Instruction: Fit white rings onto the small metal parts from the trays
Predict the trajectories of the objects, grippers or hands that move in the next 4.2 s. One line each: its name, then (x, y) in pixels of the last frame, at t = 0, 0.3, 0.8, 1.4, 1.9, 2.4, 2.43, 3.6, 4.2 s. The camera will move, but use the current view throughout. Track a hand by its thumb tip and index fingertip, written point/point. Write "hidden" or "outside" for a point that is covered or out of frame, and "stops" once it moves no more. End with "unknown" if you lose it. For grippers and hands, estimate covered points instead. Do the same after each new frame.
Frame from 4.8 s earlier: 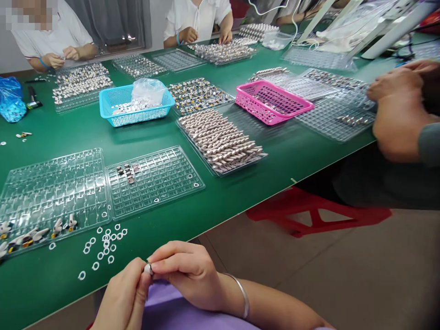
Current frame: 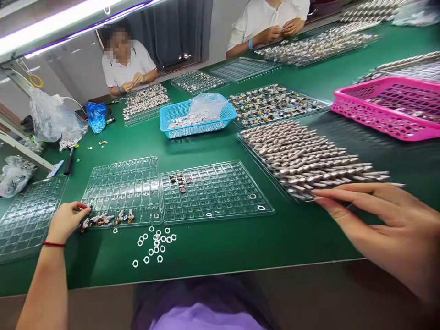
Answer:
white earbud body with stem: (84, 209) (102, 205) (186, 248) (195, 247) (193, 249) (201, 249) (201, 249) (194, 256) (215, 235)
left hand: (89, 209)/(86, 213) (108, 204)/(105, 208) (190, 256)/(191, 245) (187, 254)/(189, 249) (185, 255)/(186, 250) (190, 254)/(192, 251) (189, 254)/(191, 251) (181, 251)/(186, 256) (183, 182)/(183, 185)
right hand: (323, 199)/(309, 194) (261, 219)/(254, 217) (199, 251)/(183, 245) (200, 254)/(194, 245) (199, 252)/(196, 254) (196, 246)/(200, 251) (196, 246)/(200, 251) (192, 251)/(194, 256) (215, 229)/(218, 238)

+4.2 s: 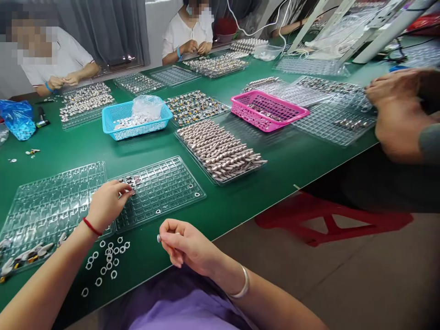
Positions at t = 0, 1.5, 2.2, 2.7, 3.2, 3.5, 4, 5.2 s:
white earbud body with stem: (160, 239) (156, 259) (156, 258) (145, 261) (152, 260) (149, 262) (149, 263) (148, 270)
small round metal earbud cap: (132, 190) (144, 265) (143, 268) (141, 260) (142, 253) (145, 252) (150, 249) (151, 269)
left hand: (131, 191)/(133, 193) (145, 272)/(148, 261) (144, 271)/(149, 263) (143, 264)/(147, 253) (143, 256)/(140, 240) (147, 257)/(143, 258) (148, 266)/(142, 269) (141, 267)/(147, 262)
right hand: (158, 235)/(164, 241) (149, 266)/(151, 268) (147, 266)/(147, 263) (142, 259)/(145, 260) (154, 269)/(150, 254) (151, 275)/(150, 256) (148, 277)/(151, 255) (154, 271)/(154, 265)

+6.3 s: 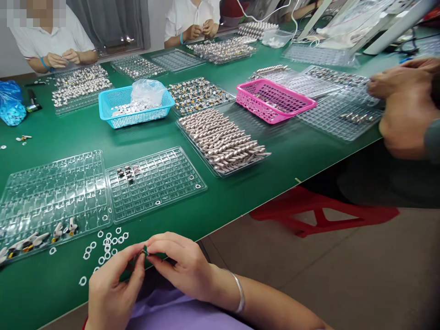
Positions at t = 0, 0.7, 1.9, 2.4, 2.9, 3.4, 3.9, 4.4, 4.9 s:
white earbud body with stem: (144, 252) (143, 258) (145, 263) (145, 261) (145, 259) (145, 261) (148, 266) (145, 256) (144, 257)
small round metal earbud cap: (146, 250) (147, 257) (149, 263) (148, 261) (148, 259) (149, 262) (151, 265) (150, 250) (149, 253)
left hand: (142, 258)/(146, 249) (146, 263)/(144, 252) (150, 267)/(152, 267) (148, 264)/(150, 263) (149, 260)/(149, 264) (149, 262)/(151, 262) (150, 266)/(153, 269) (145, 261)/(148, 257) (145, 260)/(146, 261)
right hand: (153, 256)/(146, 254) (155, 259)/(147, 261) (155, 260)/(145, 258) (152, 261)/(154, 265) (155, 259)/(156, 266) (152, 259)/(158, 258) (151, 264)/(155, 256) (156, 265)/(151, 245) (152, 259)/(149, 255)

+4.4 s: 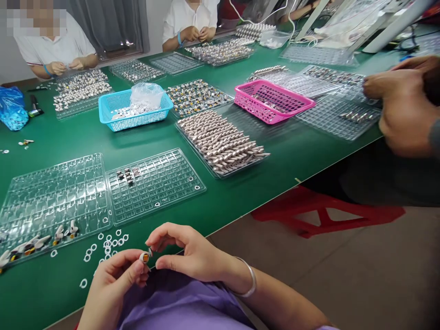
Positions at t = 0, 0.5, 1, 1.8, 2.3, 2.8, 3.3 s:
white earbud body with stem: (144, 258) (143, 259) (143, 259) (144, 262) (145, 264) (149, 273) (156, 279)
small round metal earbud cap: (150, 252) (149, 255) (147, 260) (148, 263) (147, 265) hidden hidden
left hand: (145, 263)/(147, 259) (144, 262)/(146, 263) (148, 264)/(147, 265) (148, 271)/(149, 267) (146, 272)/(149, 268) (154, 279)/(154, 287) (164, 283)/(159, 295)
right hand: (155, 267)/(150, 247) (152, 261)/(148, 257) (153, 262)/(143, 261) (154, 262)/(143, 266) (156, 265)/(143, 268) (155, 271)/(154, 282) (159, 275)/(161, 288)

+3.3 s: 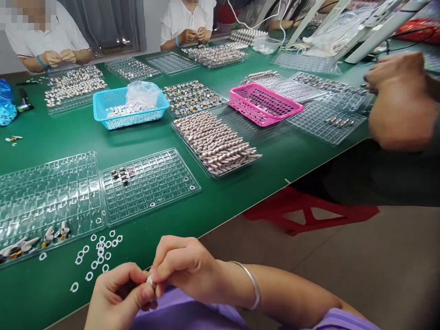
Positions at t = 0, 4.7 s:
left hand: (158, 286)/(153, 298) (163, 271)/(166, 296)
right hand: (154, 278)/(155, 291) (160, 285)/(158, 269)

